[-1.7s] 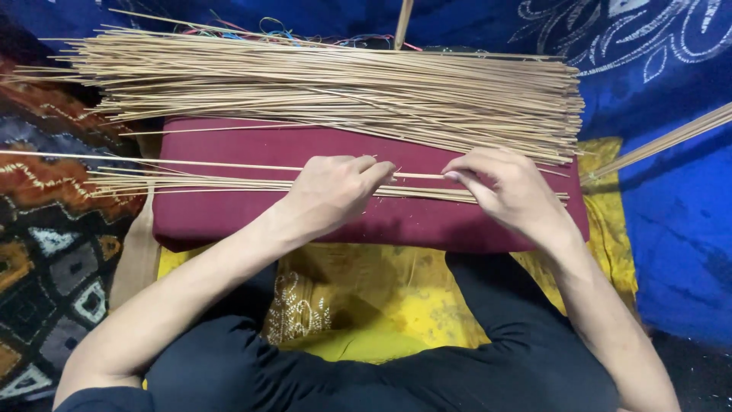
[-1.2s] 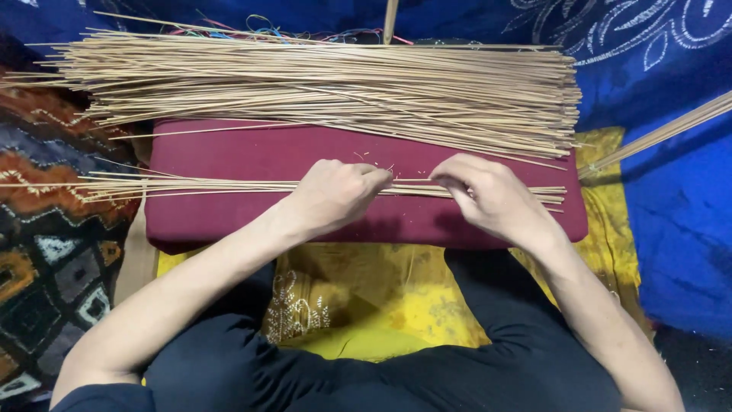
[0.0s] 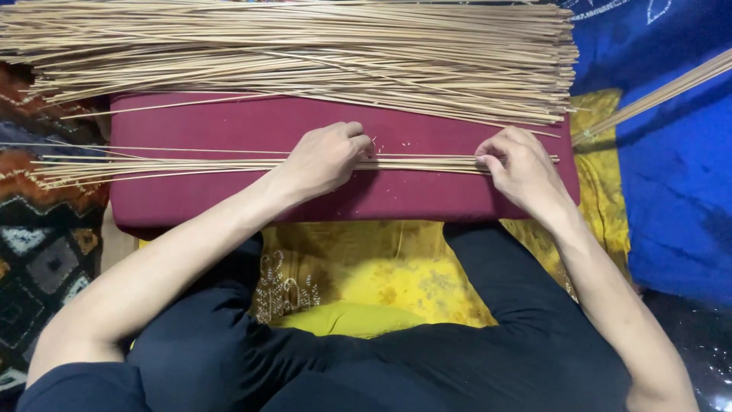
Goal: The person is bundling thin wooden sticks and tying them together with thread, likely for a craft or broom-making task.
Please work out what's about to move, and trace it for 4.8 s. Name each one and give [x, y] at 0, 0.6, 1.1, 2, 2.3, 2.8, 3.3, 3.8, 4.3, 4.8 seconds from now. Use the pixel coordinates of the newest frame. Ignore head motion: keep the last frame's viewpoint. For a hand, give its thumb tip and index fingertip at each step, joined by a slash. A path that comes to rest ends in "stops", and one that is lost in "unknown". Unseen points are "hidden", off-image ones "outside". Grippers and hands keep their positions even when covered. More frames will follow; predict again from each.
left hand: [362, 153]/[366, 152] [367, 159]/[368, 151] [353, 101]/[360, 93] [323, 103]/[329, 94] [293, 102]/[295, 81] [330, 97]/[331, 76] [324, 95]/[337, 47] [333, 81]/[335, 59] [333, 83]/[339, 51] [352, 81]/[360, 65]
right hand: [484, 163]/[482, 159] [486, 168]/[483, 160] [430, 128]/[431, 120] [418, 111]/[424, 106] [409, 95]/[411, 83] [410, 78]/[411, 75] [432, 76]/[429, 73] [426, 83]/[429, 78] [434, 79]/[435, 71] [482, 89]/[477, 80]

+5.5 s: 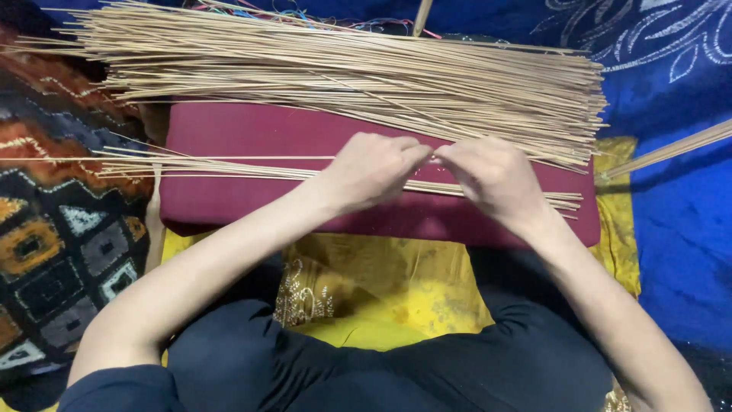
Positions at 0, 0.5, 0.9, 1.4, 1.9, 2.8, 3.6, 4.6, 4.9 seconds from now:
thin wooden stick: [217, 158] [207, 174] [179, 181] [192, 179] [196, 176] [256, 168] [295, 157] [376, 168] [368, 169]
left hand: [408, 159]/[418, 156] [401, 160]/[400, 161] [411, 159]/[417, 158] [401, 171]/[415, 166] [383, 177]/[402, 172] [384, 170]/[391, 168] [386, 166]/[390, 164] [375, 174]/[381, 184] [379, 175]/[385, 184]
right hand: [449, 158]/[440, 154] [489, 154]/[477, 149] [511, 143]/[499, 135] [474, 171]/[459, 165] [442, 177]/[432, 172] [455, 176]/[441, 177] [449, 177]/[436, 173] [442, 178]/[431, 188] [442, 179]/[429, 184]

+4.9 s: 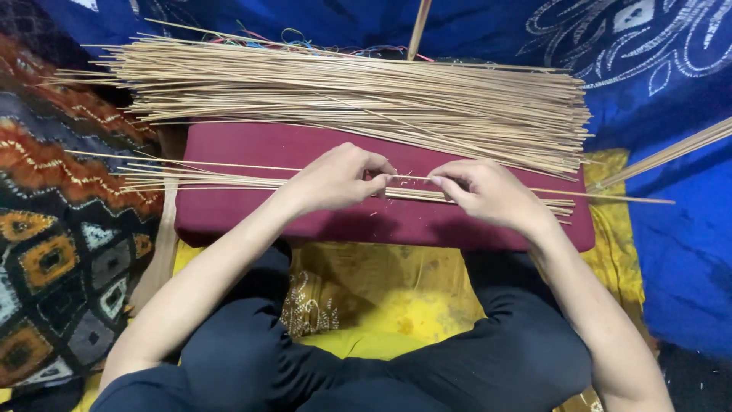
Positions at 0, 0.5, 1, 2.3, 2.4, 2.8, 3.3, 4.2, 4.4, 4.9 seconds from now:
thin wooden stick: [372, 175] [339, 172] [330, 166] [311, 164] [300, 165] [291, 165] [273, 157] [252, 169] [242, 168] [244, 171]
left hand: [382, 180]/[388, 189] [388, 181]/[393, 187] [396, 178]/[384, 182] [408, 181]/[398, 183] [403, 179]/[392, 182] [407, 185]/[398, 188] [421, 184]/[401, 184] [414, 186]/[397, 185] [420, 187]/[408, 189] [424, 187]/[415, 192]
right hand: [443, 183]/[430, 188] [452, 179]/[439, 182] [454, 180]/[439, 181] [454, 183]/[437, 181] [461, 182]/[446, 181] [455, 189]/[440, 187] [452, 188]/[439, 184] [467, 183]/[454, 180] [453, 186]/[440, 187] [449, 188]/[438, 192]

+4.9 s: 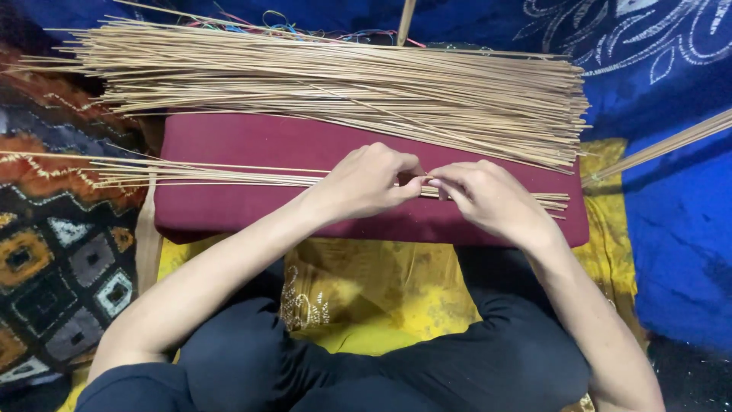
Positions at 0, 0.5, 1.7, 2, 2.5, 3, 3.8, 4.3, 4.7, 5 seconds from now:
thin wooden stick: [229, 166] [229, 168] [214, 171] [206, 180] [212, 176] [231, 177] [286, 166] [325, 171] [379, 174] [379, 176]
left hand: [418, 183]/[408, 188] [413, 180]/[393, 181] [412, 193]/[410, 209] [396, 182]/[394, 196] [402, 191]/[404, 194] [378, 180]/[386, 180] [381, 180]/[392, 176] [373, 174]/[387, 175] [369, 175]/[378, 177] [374, 177]/[384, 175]
right hand: [443, 183]/[431, 188] [459, 181]/[441, 181] [439, 196]/[434, 205] [457, 185]/[447, 186] [437, 196]/[429, 203] [461, 184]/[447, 186] [432, 188]/[417, 186] [445, 182]/[430, 187] [449, 183]/[433, 187] [442, 184]/[429, 191]

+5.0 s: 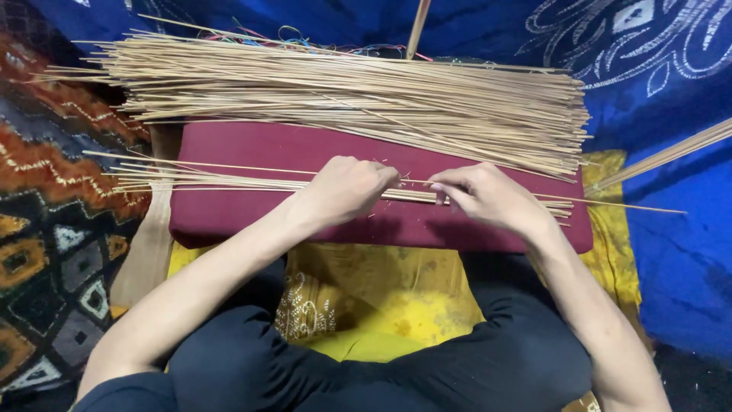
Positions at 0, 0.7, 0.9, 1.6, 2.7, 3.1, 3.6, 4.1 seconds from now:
thin wooden stick: [383, 180] [438, 187] [432, 193] [492, 197] [548, 223] [575, 236] [587, 246] [587, 250]
left hand: [377, 181]/[388, 180] [373, 181]/[380, 180] [378, 193]/[388, 192] [371, 185]/[375, 187] [374, 179]/[370, 190] [370, 178]/[367, 189] [364, 174]/[355, 188] [353, 162]/[352, 175]
right hand: [445, 188]/[432, 194] [441, 192]/[432, 204] [427, 196]/[422, 211] [431, 191]/[423, 203] [426, 186]/[412, 195] [428, 184]/[416, 195] [416, 188]/[407, 204] [438, 182]/[425, 195]

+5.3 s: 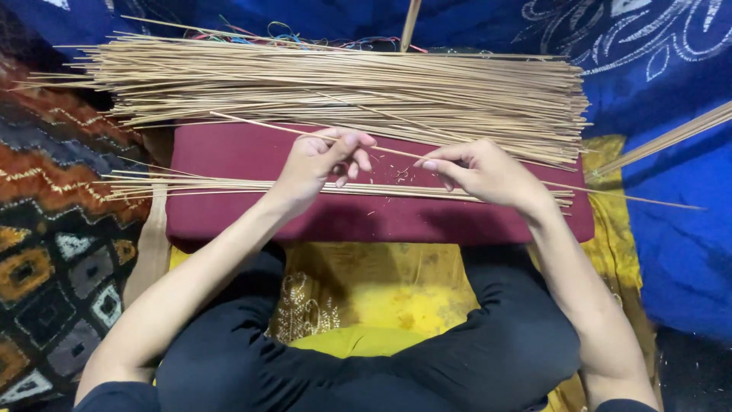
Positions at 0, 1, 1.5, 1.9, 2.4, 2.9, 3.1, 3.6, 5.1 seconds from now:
thin wooden stick: [457, 166] [418, 173] [345, 160] [316, 146] [275, 168] [253, 159] [252, 151] [287, 83] [245, 164]
left hand: [354, 135]/[369, 137] [382, 161]/[394, 163] [382, 152]/[396, 157] [377, 143]/[390, 146] [402, 168]/[417, 171] [384, 156]/[398, 154] [393, 162]/[408, 157] [405, 173]/[430, 158] [386, 165]/[404, 160]
right hand: [437, 166]/[420, 170] [430, 180]/[416, 185] [446, 172]/[433, 178] [448, 169]/[436, 173] [425, 183]/[427, 200] [446, 171]/[439, 180] [438, 174]/[437, 188] [437, 169]/[429, 183] [458, 173]/[446, 176]

